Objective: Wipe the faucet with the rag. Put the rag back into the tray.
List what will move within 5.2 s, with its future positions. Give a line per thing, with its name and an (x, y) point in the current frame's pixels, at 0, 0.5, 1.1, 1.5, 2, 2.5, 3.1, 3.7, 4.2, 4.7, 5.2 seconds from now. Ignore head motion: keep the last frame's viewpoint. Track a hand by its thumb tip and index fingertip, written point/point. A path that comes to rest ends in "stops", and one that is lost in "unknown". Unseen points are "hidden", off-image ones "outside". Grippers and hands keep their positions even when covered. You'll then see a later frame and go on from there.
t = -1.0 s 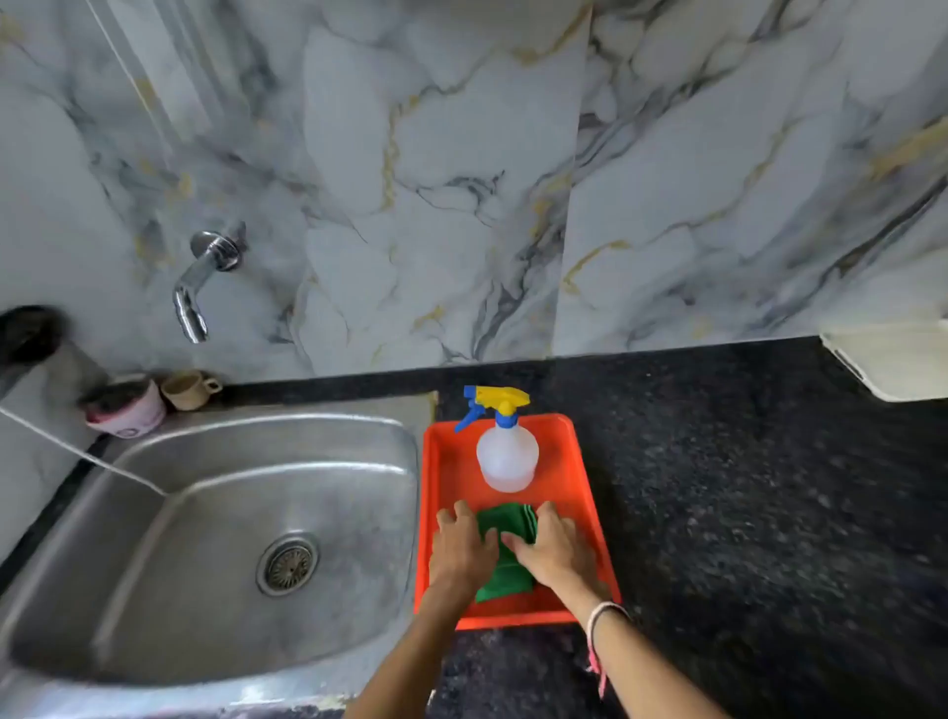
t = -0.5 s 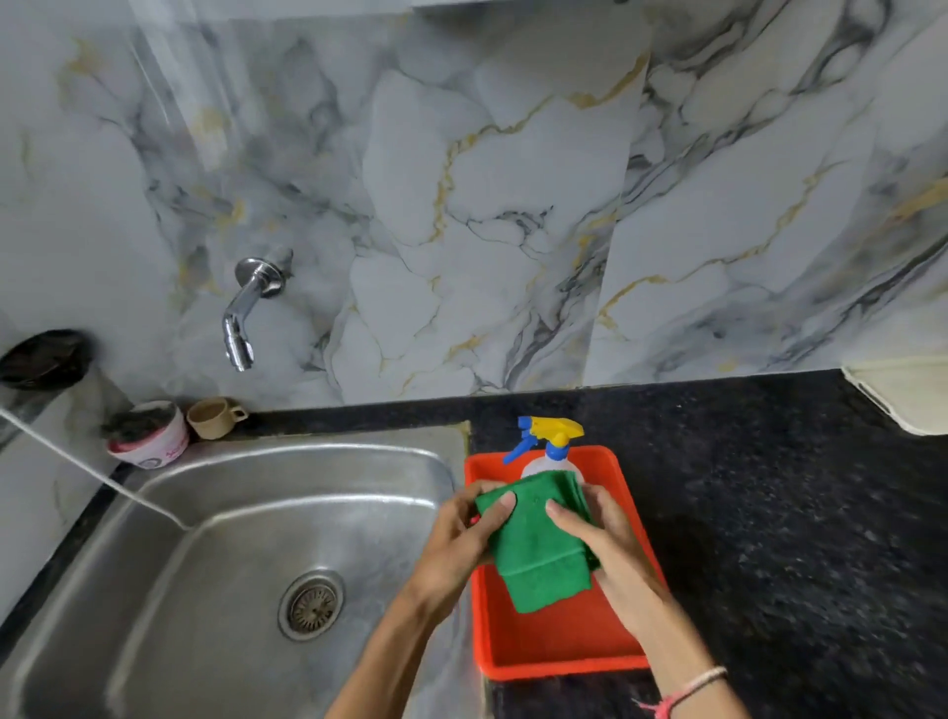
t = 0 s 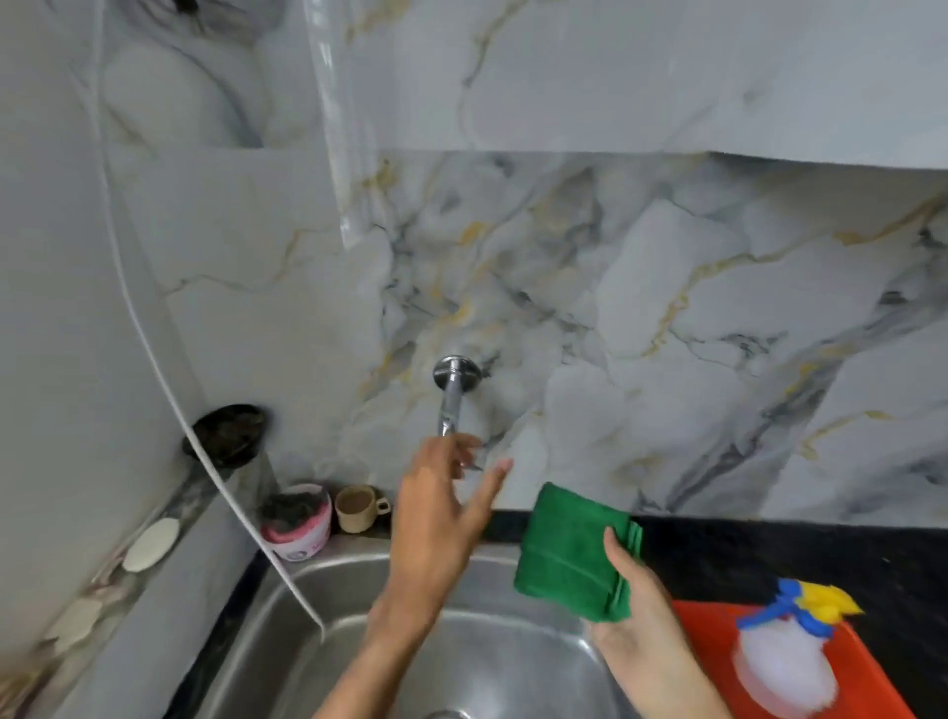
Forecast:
green rag: (576, 551) (443, 379) (432, 423) (448, 419) (436, 392) (443, 418) (452, 422) (482, 398) (444, 497) (686, 690) outside
left hand: (509, 461)/(484, 446) (407, 304)/(390, 260) (406, 304)/(391, 261) (404, 305)/(389, 262) (405, 306)/(389, 261) (404, 303)/(387, 260) (402, 303)/(385, 259) (404, 306)/(389, 261) (407, 312)/(388, 264) (660, 666)/(648, 649) outside
right hand: (593, 535)/(572, 517) (459, 389)/(436, 378) (437, 420)/(432, 404) (454, 428)/(449, 419) (417, 373)/(426, 388) (427, 438)/(426, 397) (469, 383)/(429, 391) (475, 376)/(473, 364) (451, 553)/(422, 484) (690, 603)/(631, 635) outside

